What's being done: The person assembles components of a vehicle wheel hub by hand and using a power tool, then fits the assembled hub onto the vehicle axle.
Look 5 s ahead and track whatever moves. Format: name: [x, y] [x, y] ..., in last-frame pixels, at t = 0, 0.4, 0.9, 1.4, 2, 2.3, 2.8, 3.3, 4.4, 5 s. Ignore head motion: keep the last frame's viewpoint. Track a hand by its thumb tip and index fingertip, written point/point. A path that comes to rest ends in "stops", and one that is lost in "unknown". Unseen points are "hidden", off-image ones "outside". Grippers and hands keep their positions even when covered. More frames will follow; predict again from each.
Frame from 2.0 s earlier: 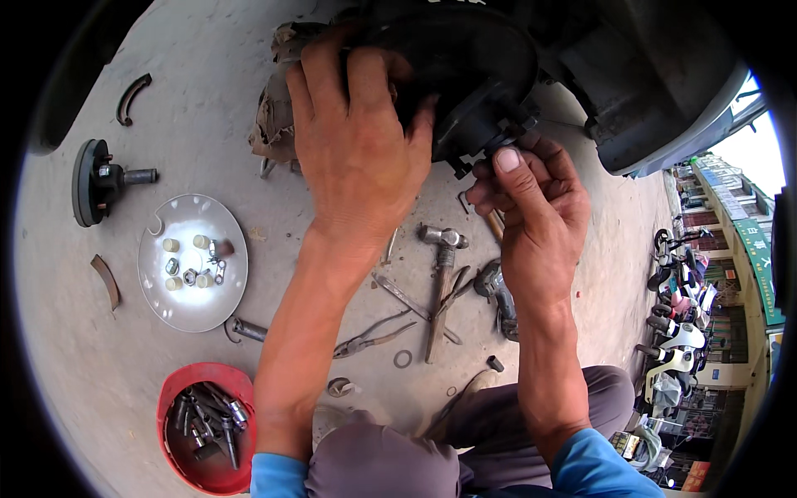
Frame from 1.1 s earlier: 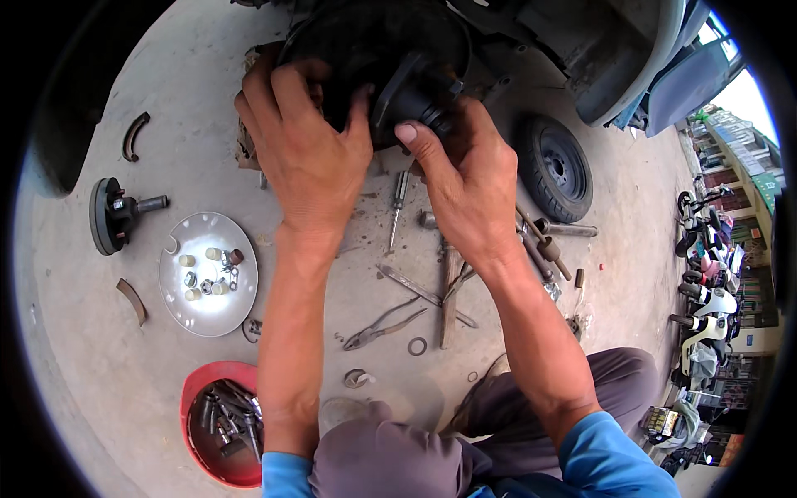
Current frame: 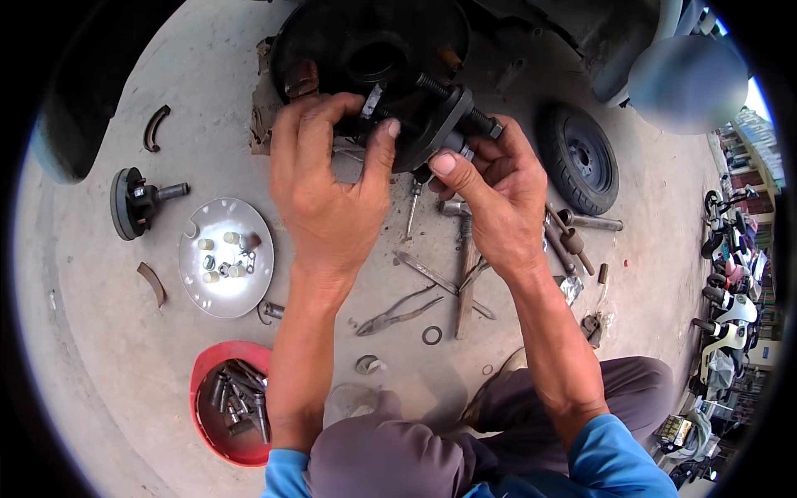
dark metal hub flange with studs and center bolt: [433, 127] [441, 170] [440, 191] [437, 180] [404, 164] [379, 201] [364, 210] [375, 190] [393, 167] [389, 117]
left hand: [386, 130]/[357, 106] [397, 156]/[378, 111] [389, 164]/[380, 156] [380, 170]/[380, 138] [392, 176]/[360, 124] [343, 206]/[334, 160] [341, 169]/[338, 143] [373, 146]/[357, 124] [377, 230]/[320, 222] [336, 110]/[343, 80]
right hand: [437, 154]/[455, 125] [457, 182]/[451, 164] [462, 205]/[454, 186] [462, 192]/[444, 178] [433, 184]/[412, 167] [406, 217]/[385, 203] [399, 239]/[366, 195] [405, 248]/[383, 171] [374, 228]/[413, 160] [374, 168]/[411, 101]

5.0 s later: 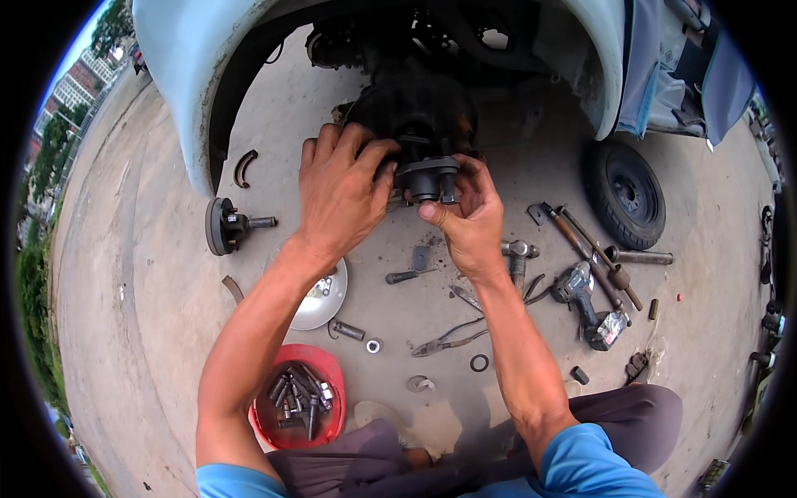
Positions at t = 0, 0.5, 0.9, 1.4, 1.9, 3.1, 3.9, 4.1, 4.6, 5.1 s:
dark metal hub flange with studs and center bolt: [426, 173] [436, 165] [438, 162] [443, 159] [447, 144] [441, 150] [448, 153] [435, 146] [444, 150] [452, 156]
left hand: [389, 169]/[391, 148] [400, 158]/[396, 144] [404, 160]/[403, 142] [408, 163]/[393, 154] [408, 158]/[388, 154] [400, 154]/[409, 133] [405, 134]/[355, 84] [404, 133]/[364, 83] [409, 130]/[376, 76] [399, 133]/[349, 86]
right hand: [415, 210]/[444, 159] [433, 193]/[449, 148] [434, 186]/[459, 148] [454, 182]/[474, 151] [459, 152]/[468, 122] [449, 163]/[473, 142] [456, 169]/[477, 154] [433, 162]/[456, 145] [452, 164]/[473, 150] [452, 164]/[472, 154]

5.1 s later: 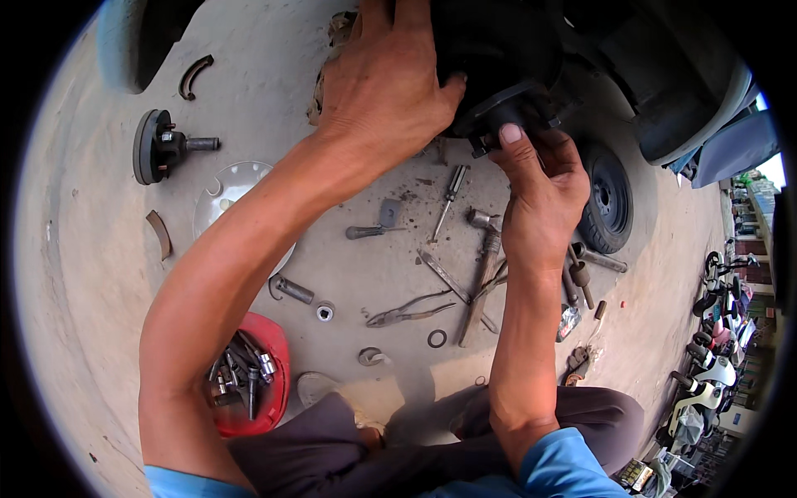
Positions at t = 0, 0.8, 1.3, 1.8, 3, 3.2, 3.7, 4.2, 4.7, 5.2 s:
dark metal hub flange with studs and center bolt: [503, 115] [513, 116] [511, 112] [502, 103] [492, 99] [489, 96] [482, 93] [500, 95] [520, 116] [512, 108]
left hand: [452, 63]/outside [457, 68]/outside [442, 72]/outside [448, 68]/outside [449, 62]/outside [445, 69]/outside [449, 128]/[421, 134] [475, 107]/[521, 132] [507, 144]/[527, 156] [467, 166]/[445, 117]
right hand: [507, 125]/[523, 120] [503, 126]/[520, 117] [504, 123]/[521, 123] [497, 113]/[509, 112] [481, 116]/[513, 119] [475, 109]/[504, 108] [472, 111]/[500, 113] [508, 120]/[526, 120] [546, 101]/[549, 129] [538, 95]/[538, 113]

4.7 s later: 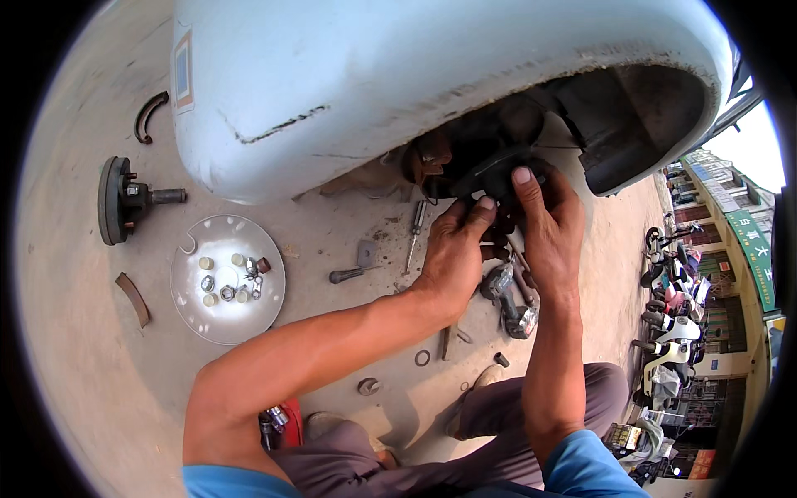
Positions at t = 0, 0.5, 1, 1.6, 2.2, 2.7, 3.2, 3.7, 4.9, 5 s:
dark metal hub flange with studs and center bolt: [498, 174] [493, 169] [487, 163] [466, 160] [475, 162] [445, 155] [455, 152] [464, 150] [491, 156] [492, 157]
left hand: [489, 198]/[500, 204] [460, 221]/[436, 178] [435, 199]/[438, 148] [472, 170]/[433, 156] [495, 204]/[472, 121] [468, 153]/[468, 93] [472, 156]/[451, 96] [460, 130]/[456, 101] [407, 193]/[443, 139] [408, 186]/[443, 139]
right hand: [523, 166]/[520, 183] [516, 159]/[509, 168] [505, 160]/[505, 164] [494, 167]/[507, 158] [452, 205]/[486, 173] [421, 199]/[429, 182] [445, 198]/[451, 177] [466, 187]/[451, 181] [484, 171]/[507, 177] [485, 174]/[508, 179]

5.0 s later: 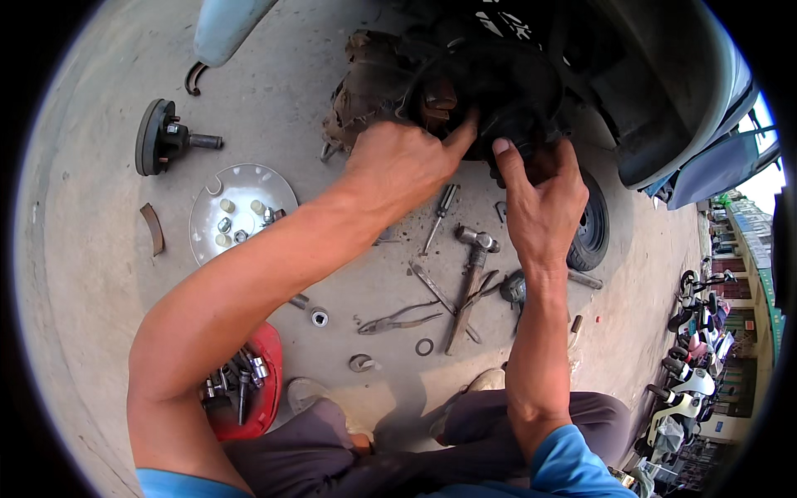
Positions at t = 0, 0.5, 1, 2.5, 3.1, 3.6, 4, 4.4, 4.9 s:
dark metal hub flange with studs and center bolt: [513, 129] [514, 135] [506, 144] [515, 145] [507, 147] [513, 150] [504, 141] stops
left hand: [426, 152]/[466, 110] [427, 147]/[468, 107] [420, 166]/[462, 119] [489, 202]/[470, 156] [496, 146]/[513, 166] [494, 155]/[518, 167] [479, 140]/[513, 152] [479, 137]/[510, 150] [484, 143]/[516, 150]
right hand: [502, 143]/[529, 155] [499, 139]/[521, 143] [494, 149]/[506, 150] [512, 150]/[528, 170] [522, 154]/[522, 173] [537, 148]/[545, 179] [525, 137]/[542, 176] [522, 134]/[545, 159] [546, 128]/[531, 175]

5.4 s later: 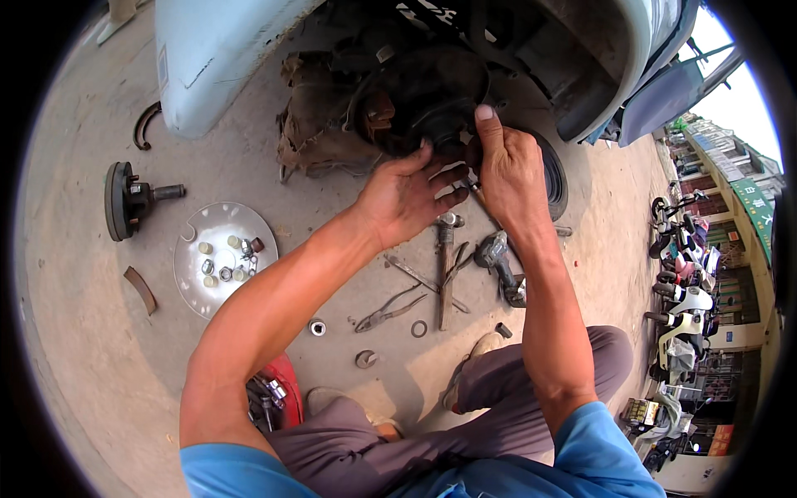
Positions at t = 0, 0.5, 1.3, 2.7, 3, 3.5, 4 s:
right hand: [476, 111]/[476, 151] [471, 123]/[493, 153] [466, 115]/[480, 144] [469, 105]/[468, 123] [466, 107]/[475, 142] [469, 106]/[471, 140] [434, 132]/[476, 138]

